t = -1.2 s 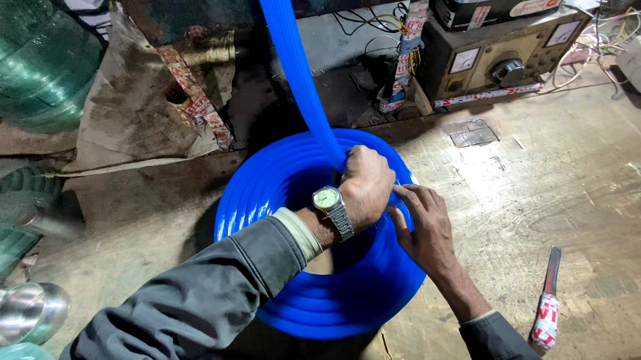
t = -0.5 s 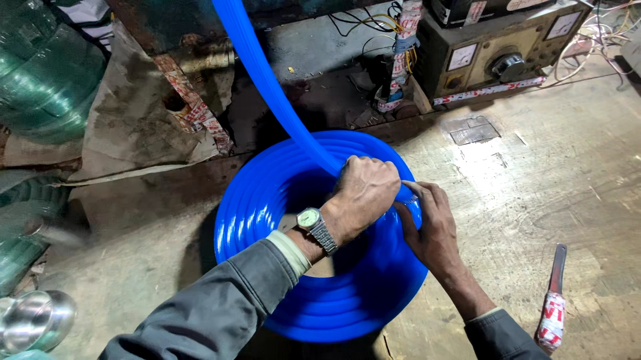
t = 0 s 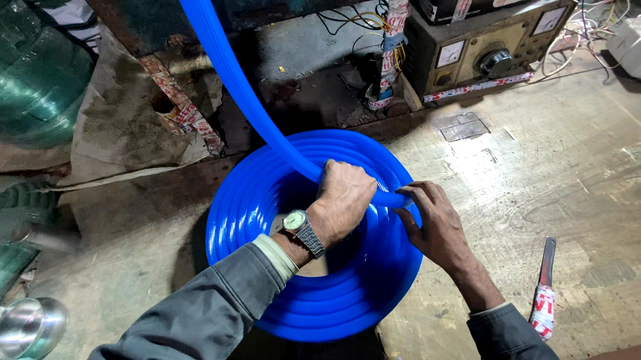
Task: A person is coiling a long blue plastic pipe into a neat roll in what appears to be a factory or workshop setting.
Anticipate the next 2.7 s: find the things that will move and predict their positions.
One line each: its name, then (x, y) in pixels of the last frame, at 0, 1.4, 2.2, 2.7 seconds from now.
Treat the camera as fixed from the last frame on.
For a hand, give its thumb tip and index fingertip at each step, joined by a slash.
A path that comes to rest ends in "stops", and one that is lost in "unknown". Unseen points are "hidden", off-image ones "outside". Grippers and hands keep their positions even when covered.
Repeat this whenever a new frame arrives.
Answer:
left hand: (357, 194)/(357, 196) (441, 210)/(423, 158) (402, 212)/(391, 218) (400, 222)/(387, 234)
right hand: (396, 209)/(397, 191) (396, 216)/(407, 190) (402, 237)/(401, 225) (404, 250)/(398, 230)

